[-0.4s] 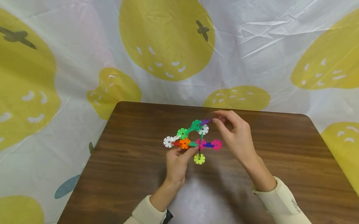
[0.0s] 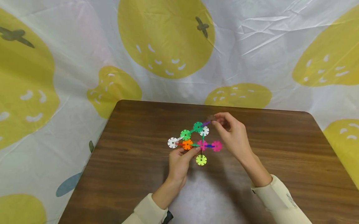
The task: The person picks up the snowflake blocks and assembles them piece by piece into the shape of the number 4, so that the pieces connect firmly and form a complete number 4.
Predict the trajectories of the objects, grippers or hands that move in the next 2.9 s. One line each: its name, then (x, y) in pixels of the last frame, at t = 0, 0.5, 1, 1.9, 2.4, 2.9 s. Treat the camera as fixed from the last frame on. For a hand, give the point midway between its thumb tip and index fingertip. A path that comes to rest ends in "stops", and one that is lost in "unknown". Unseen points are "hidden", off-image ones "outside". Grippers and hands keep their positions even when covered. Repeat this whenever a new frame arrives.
right hand: (214, 120) (213, 121) (211, 123) (209, 126) stops

